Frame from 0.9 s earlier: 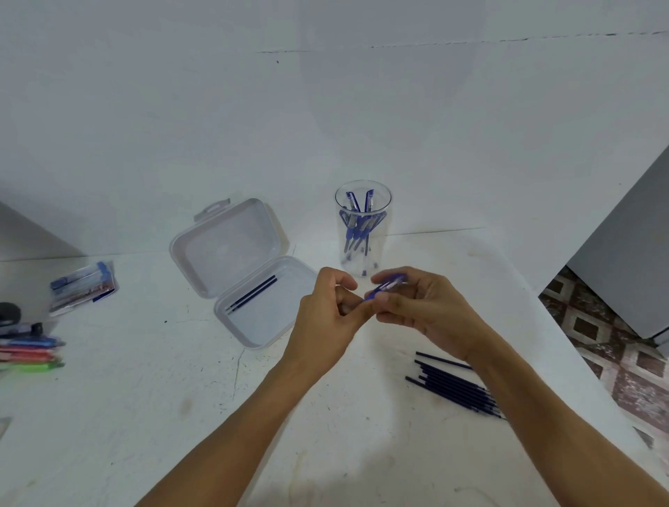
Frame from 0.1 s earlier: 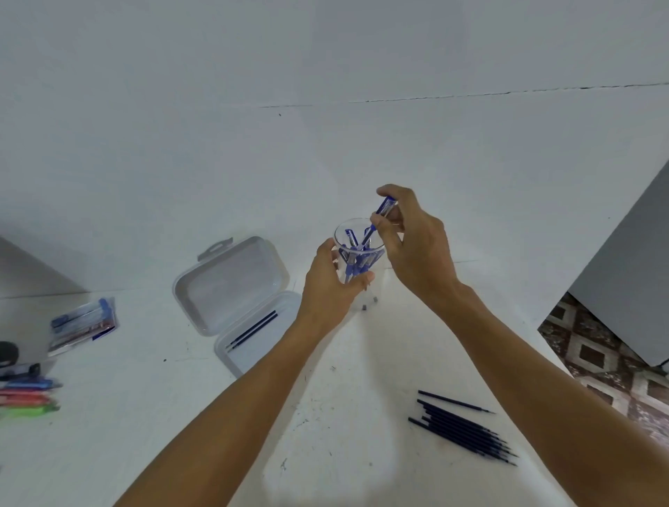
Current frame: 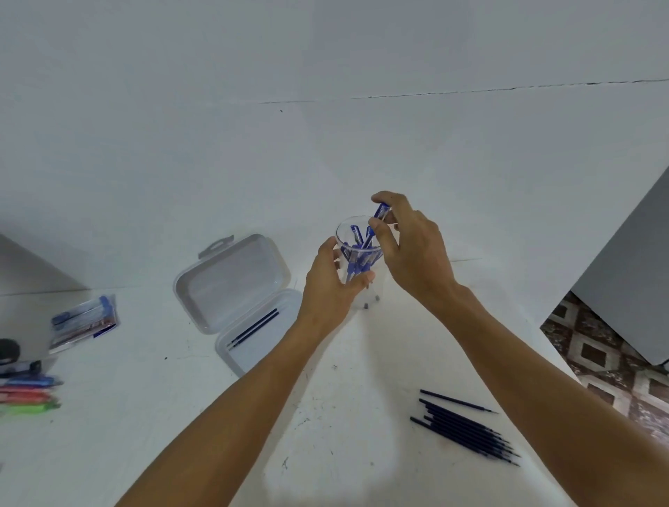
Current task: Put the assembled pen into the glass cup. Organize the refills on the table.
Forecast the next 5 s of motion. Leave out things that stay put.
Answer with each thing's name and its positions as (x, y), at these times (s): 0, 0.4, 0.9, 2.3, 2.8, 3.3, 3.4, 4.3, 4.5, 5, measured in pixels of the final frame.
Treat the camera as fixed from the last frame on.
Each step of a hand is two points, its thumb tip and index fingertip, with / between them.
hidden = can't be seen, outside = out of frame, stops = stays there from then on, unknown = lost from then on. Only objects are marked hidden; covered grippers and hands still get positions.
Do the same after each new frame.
blue capped clear pen: (371, 232) (358, 250) hidden hidden hidden hidden hidden hidden hidden hidden
bunch of dark blue pen refills: (465, 429) (465, 429) (465, 429) (440, 405) (410, 396) (350, 372) (343, 375) (316, 393) stops
left hand: (374, 269)/(344, 240) (374, 271)/(342, 242) (371, 309)/(357, 280) (425, 408)/(423, 401) (398, 398)/(403, 383) (328, 386)/(325, 357) (329, 389)/(325, 359) (309, 407)/(300, 390) (312, 408)/(304, 388) (312, 409)/(308, 388)
right hand: (378, 218)/(376, 197) (369, 236)/(362, 245) (411, 275)/(401, 248) (456, 409)/(453, 412) (435, 417)/(433, 413) (366, 378)/(362, 374) (354, 376)/(353, 370) (337, 394)/(317, 375) (339, 394)/(316, 369) (339, 389)/(318, 369)

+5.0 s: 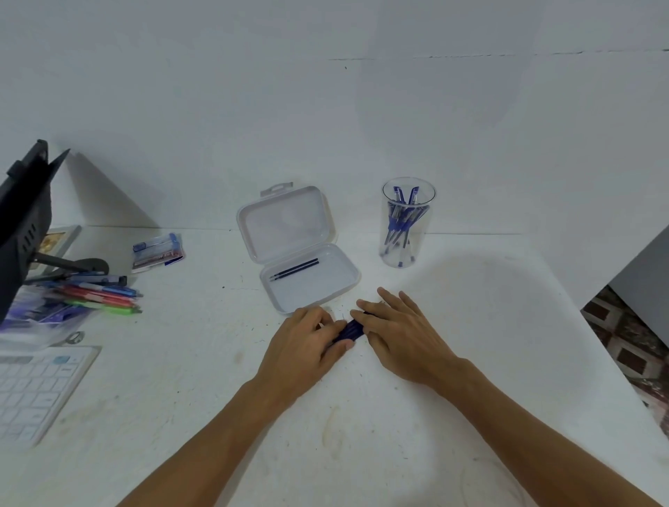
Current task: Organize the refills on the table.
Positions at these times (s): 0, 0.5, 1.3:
translucent hinged plastic case: (298, 252) (297, 251) (334, 236)
left hand: (348, 337)/(344, 322) (321, 310)/(316, 291) (316, 284)/(325, 280)
right hand: (371, 328)/(354, 311) (371, 326)/(356, 309) (389, 244)/(428, 221)

